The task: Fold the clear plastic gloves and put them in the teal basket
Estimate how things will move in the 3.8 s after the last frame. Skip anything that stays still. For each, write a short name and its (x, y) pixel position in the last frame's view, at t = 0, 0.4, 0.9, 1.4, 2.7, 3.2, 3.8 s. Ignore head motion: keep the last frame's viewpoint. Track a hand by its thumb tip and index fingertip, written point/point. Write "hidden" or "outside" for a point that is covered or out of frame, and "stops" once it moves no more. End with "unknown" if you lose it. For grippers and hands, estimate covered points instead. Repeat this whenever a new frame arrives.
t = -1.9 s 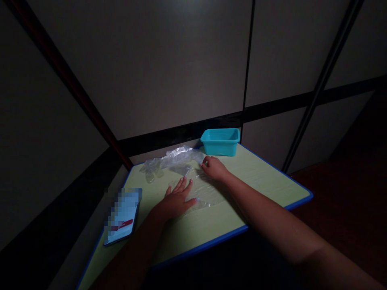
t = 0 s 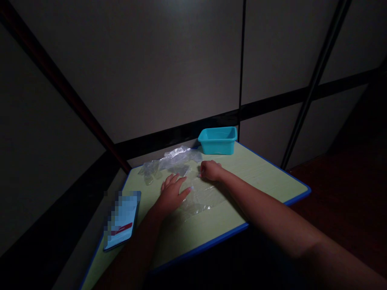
left hand: (189, 188)/(186, 179) (185, 181)/(185, 175) (176, 172)/(182, 171) (169, 170)/(179, 170) (164, 170)/(180, 171) (172, 171)/(183, 174) (173, 168)/(183, 172)
right hand: (200, 176)/(201, 172) (197, 170)/(201, 172) (196, 170)/(201, 173) (194, 173)/(199, 175) (195, 172)/(194, 174) (199, 164)/(201, 169) (199, 158)/(200, 164)

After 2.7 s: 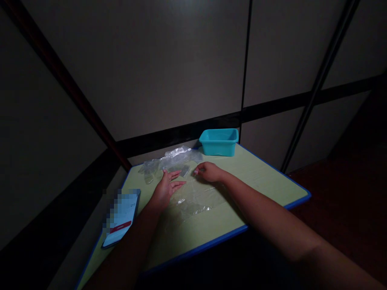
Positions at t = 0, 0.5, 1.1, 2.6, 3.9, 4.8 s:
clear plastic glove: (193, 193) (194, 193) (194, 191) (194, 189) (199, 191) (201, 189)
left hand: (165, 169)/(181, 171) (173, 170)/(183, 174) (173, 168)/(184, 172) (172, 167)/(185, 175) (197, 198)/(196, 177) (196, 199)/(195, 175)
right hand: (196, 172)/(195, 174) (200, 164)/(202, 169) (200, 158)/(201, 165) (203, 155)/(201, 162) (202, 157)/(197, 167) (208, 150)/(206, 160)

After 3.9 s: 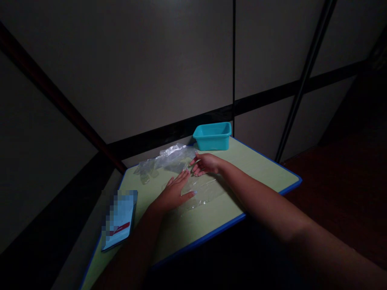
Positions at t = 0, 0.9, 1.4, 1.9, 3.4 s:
left hand: (194, 194)/(192, 174) (194, 196)/(191, 172) (199, 197)/(197, 173) (193, 190)/(189, 168) (185, 188)/(178, 171)
right hand: (196, 153)/(192, 164) (202, 146)/(201, 156) (196, 150)/(197, 159) (196, 152)/(197, 159) (193, 172)/(193, 160)

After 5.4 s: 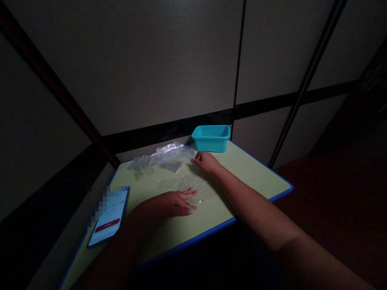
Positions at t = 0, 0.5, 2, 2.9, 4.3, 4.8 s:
left hand: (190, 214)/(196, 210) (195, 225)/(205, 209) (182, 183)/(188, 187) (189, 196)/(192, 180) (182, 189)/(184, 185) (174, 185)/(173, 186)
right hand: (193, 159)/(195, 160) (192, 159)/(195, 159) (190, 181)/(189, 177) (196, 189)/(190, 182) (196, 179)/(193, 179) (196, 175)/(192, 175)

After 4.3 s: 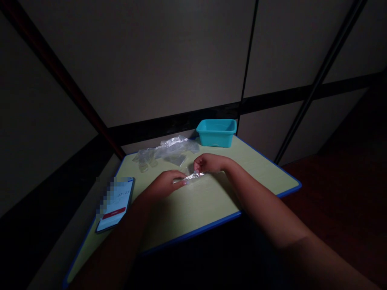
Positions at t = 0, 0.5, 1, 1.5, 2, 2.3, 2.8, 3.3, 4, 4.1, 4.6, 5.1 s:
left hand: (187, 182)/(189, 179) (178, 178)/(178, 179) (181, 178)/(178, 175) (178, 185)/(175, 182) (177, 185)/(178, 183) (171, 186)/(173, 183) (166, 182)/(167, 182) (181, 172)/(181, 166) (183, 172)/(184, 173) (183, 173)/(184, 173) (182, 173)/(182, 174) (180, 171)/(182, 173)
right hand: (201, 173)/(198, 173) (200, 169)/(197, 169) (196, 166)/(196, 166) (196, 165)/(196, 166) (196, 166)/(196, 166) (197, 165)/(196, 166) (197, 165)/(196, 166) (197, 166)/(195, 167) (196, 166)/(195, 168) (196, 167)/(195, 168) (202, 160)/(204, 162) (206, 165)/(207, 165)

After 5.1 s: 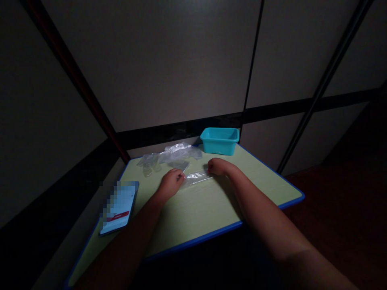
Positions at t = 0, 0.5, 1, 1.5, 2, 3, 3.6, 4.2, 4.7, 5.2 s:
left hand: (183, 177)/(185, 179) (181, 182)/(183, 185) stops
right hand: (209, 173)/(209, 172) (207, 176)/(208, 175) (211, 173)/(211, 174) (213, 172)/(214, 171) (211, 169)/(215, 167) (211, 169)/(214, 166) (211, 168)/(215, 164) (210, 163)/(216, 170) (214, 169)/(213, 166) (215, 169)/(212, 166)

